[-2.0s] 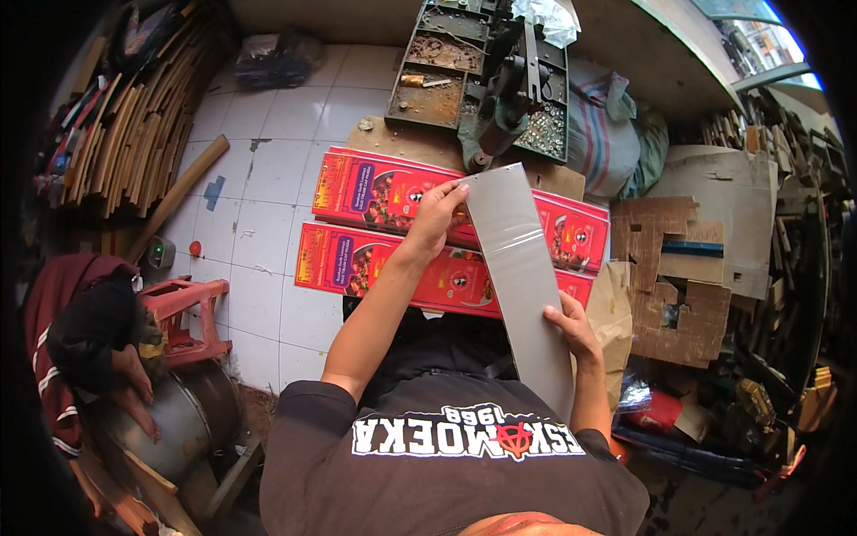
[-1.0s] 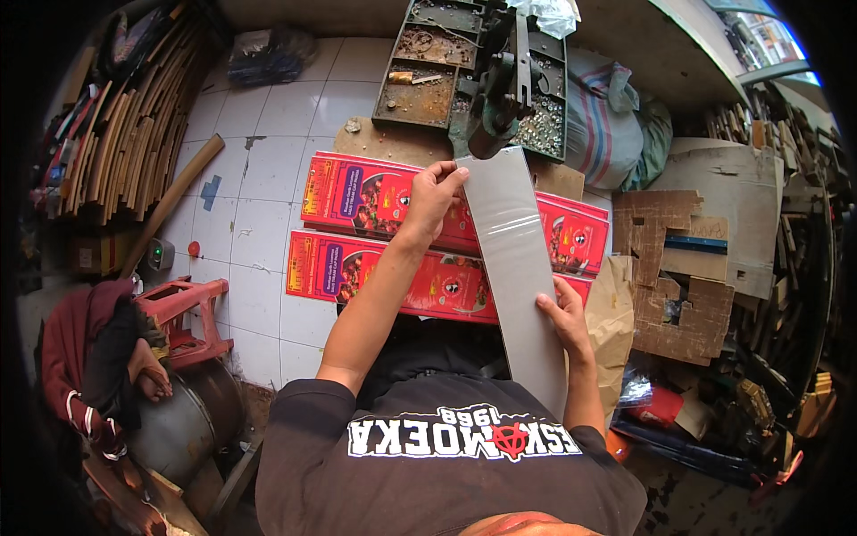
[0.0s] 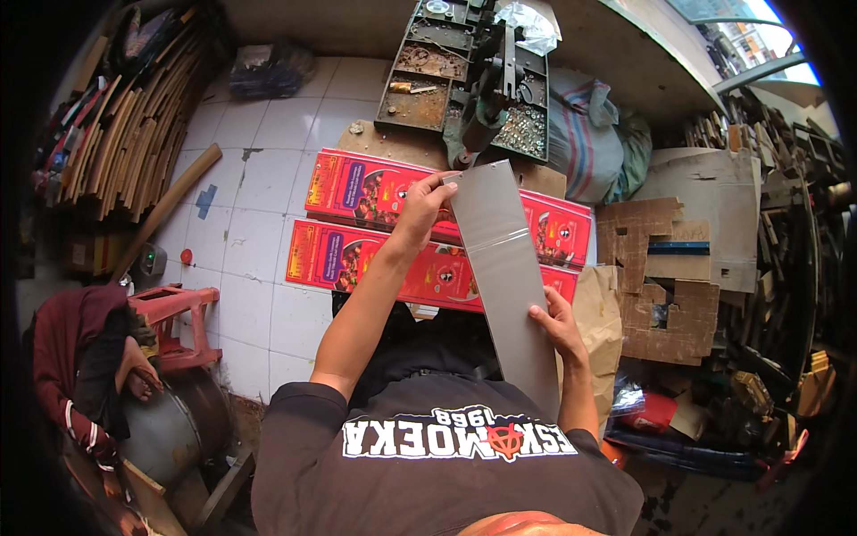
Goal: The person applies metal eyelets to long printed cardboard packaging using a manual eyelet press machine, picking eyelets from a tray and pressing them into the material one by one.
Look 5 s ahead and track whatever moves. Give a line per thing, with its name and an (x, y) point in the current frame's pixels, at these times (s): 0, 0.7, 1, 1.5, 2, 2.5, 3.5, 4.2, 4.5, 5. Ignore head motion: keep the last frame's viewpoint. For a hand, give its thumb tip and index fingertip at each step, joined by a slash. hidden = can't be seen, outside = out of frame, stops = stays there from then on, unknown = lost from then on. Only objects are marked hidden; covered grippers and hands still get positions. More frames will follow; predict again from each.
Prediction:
long red printed cardboard strip with grey back: (509, 277) (495, 271) (495, 267) (495, 268) (497, 269) (485, 262) (488, 268) (458, 214) (466, 206) (466, 208)
left hand: (456, 181)/(462, 179) (436, 176)/(441, 180) (437, 171)/(440, 173) (436, 170)/(441, 173) (438, 173)/(443, 175) (420, 167)/(433, 157) (356, 240)/(368, 242) (342, 237)/(340, 230) (342, 237)/(343, 233) (348, 238)/(346, 236)
right hand: (532, 307)/(528, 291) (524, 294)/(517, 279) (524, 286)/(519, 268) (524, 285)/(518, 268) (522, 301)/(515, 281) (513, 370)/(516, 291) (519, 317)/(518, 269) (467, 250)/(458, 204) (469, 243)/(456, 211) (523, 238)/(530, 214)

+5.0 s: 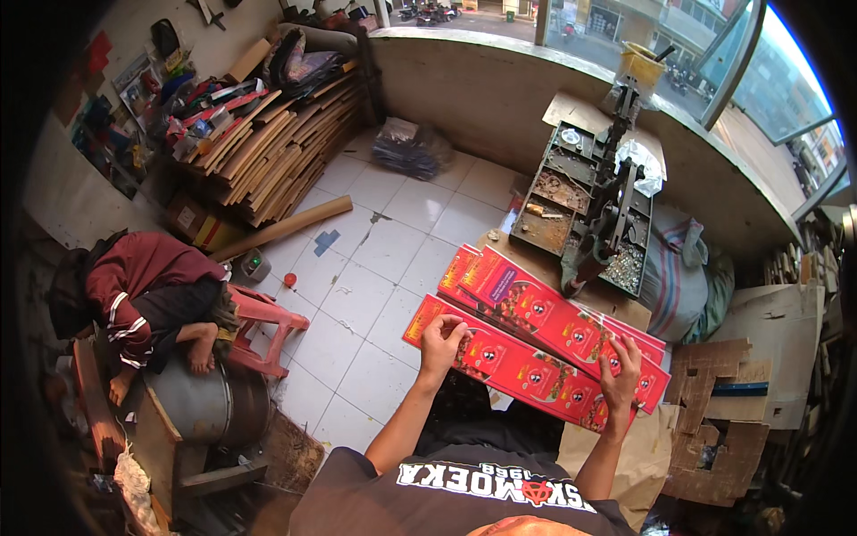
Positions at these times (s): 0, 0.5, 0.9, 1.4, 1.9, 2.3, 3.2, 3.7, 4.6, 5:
thick stack of red printed cardboard strips: (552, 316) (552, 316) (552, 316) (552, 316) (552, 316) (563, 328) (570, 323) (575, 325) (571, 329) (565, 335)
flat stack of red printed cardboard strips: (516, 367) (517, 369) (520, 369) (522, 367) (532, 378) stops
left hand: (463, 323)/(462, 322) (435, 314)/(428, 305) (430, 326)/(414, 308) (425, 322)/(415, 305) (432, 308)/(413, 286) (447, 263)/(441, 259) (453, 263)/(452, 243) (449, 262)/(446, 247) (438, 257)/(449, 247) (432, 247)/(446, 271)
right hand: (603, 359)/(614, 340) (636, 386)/(660, 377) (638, 394)/(663, 390) (632, 394)/(658, 390) (649, 392)/(660, 387) (654, 367)/(660, 366) (660, 375)/(673, 360) (674, 381)/(676, 369) (683, 383)/(670, 366) (681, 381)/(660, 384)

